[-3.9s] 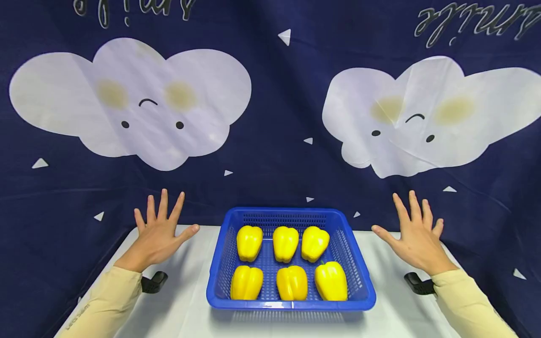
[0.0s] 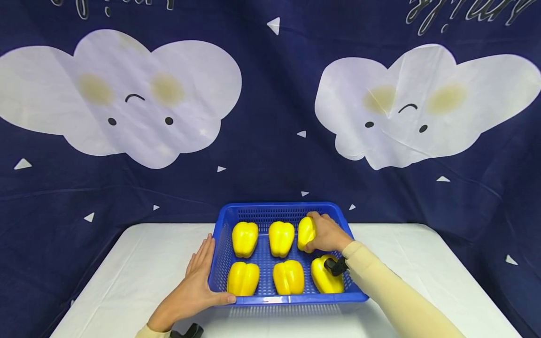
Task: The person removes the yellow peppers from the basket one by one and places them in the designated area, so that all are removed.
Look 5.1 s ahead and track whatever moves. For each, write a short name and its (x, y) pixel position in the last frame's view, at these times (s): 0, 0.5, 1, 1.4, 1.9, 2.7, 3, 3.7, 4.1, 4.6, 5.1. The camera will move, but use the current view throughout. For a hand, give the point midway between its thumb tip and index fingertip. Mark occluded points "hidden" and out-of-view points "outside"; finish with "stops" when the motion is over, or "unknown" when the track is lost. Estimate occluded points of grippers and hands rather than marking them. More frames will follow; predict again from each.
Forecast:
yellow bell pepper: (308, 234) (311, 229) (318, 224) (325, 222) (339, 218) (360, 212) (364, 214) (365, 220) (363, 224) (363, 229) (364, 234)
right hand: (308, 233) (309, 227) (316, 223) (327, 222) (341, 217) (364, 213) (368, 214) (369, 220) (368, 224) (366, 229) (367, 233)

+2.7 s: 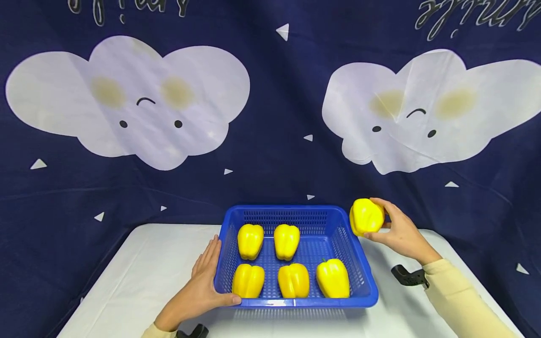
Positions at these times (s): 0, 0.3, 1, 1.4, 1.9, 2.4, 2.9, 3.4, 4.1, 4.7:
yellow bell pepper: (367, 217) (371, 219) (371, 225) (370, 229) (369, 234) (370, 239) stops
right hand: (371, 217) (374, 218) (375, 224) (374, 228) (372, 233) (374, 238) (374, 240) (379, 225) (354, 210) (316, 206)

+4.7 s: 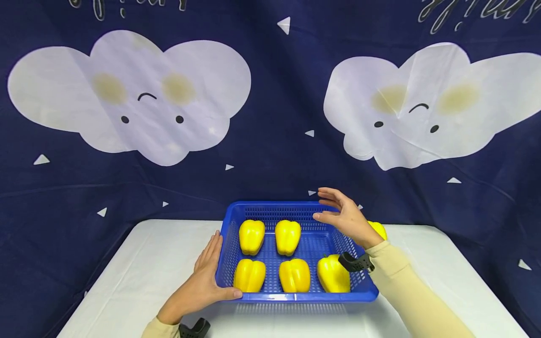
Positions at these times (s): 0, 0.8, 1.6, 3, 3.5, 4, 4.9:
yellow bell pepper: (287, 238) (287, 238) (287, 237) (290, 226) (309, 222) (335, 219) (371, 221)
right hand: (317, 203) (293, 222) (286, 236) (291, 225) (311, 219) (339, 215) (377, 219)

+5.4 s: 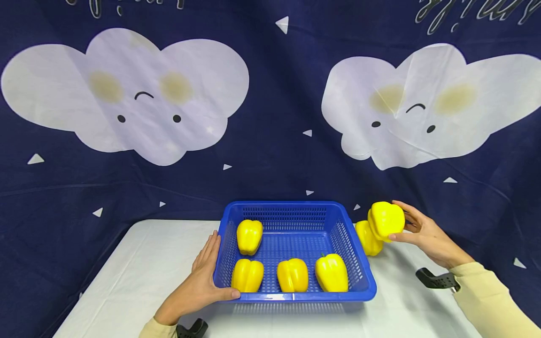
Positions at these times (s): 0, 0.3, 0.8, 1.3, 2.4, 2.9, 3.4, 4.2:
yellow bell pepper: (386, 221) (393, 222) (400, 226) (401, 229) (400, 237) stops
right hand: (393, 218) (400, 219) (407, 223) (408, 227) (406, 237) (405, 240) (406, 240) (412, 224)

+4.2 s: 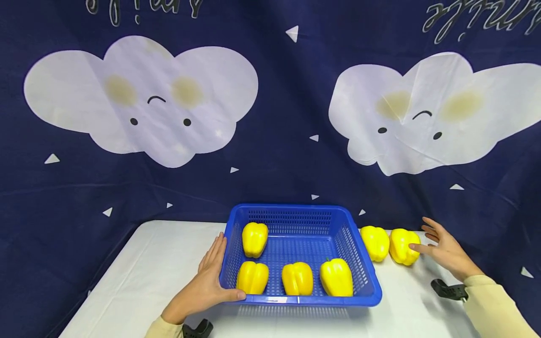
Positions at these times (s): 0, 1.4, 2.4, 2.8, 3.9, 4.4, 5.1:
right hand: (418, 230) (330, 215) (281, 220) (271, 221) (258, 231) (257, 235) (253, 238)

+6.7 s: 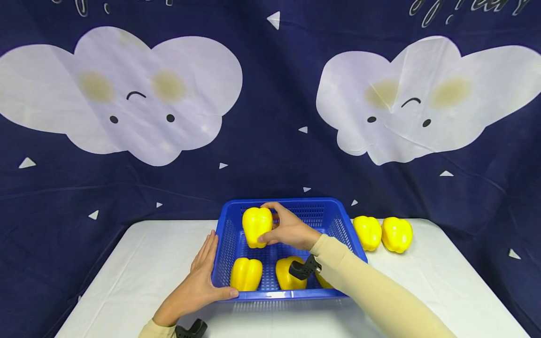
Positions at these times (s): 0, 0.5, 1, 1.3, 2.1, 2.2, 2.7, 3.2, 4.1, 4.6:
yellow bell pepper: (258, 227) (272, 227) (297, 222) (312, 222) (344, 221) (347, 221) (360, 223) (376, 222) (406, 219) (418, 221)
right hand: (260, 224) (275, 223) (301, 219) (317, 219) (348, 217) (351, 217) (365, 218) (381, 217) (412, 216) (428, 217)

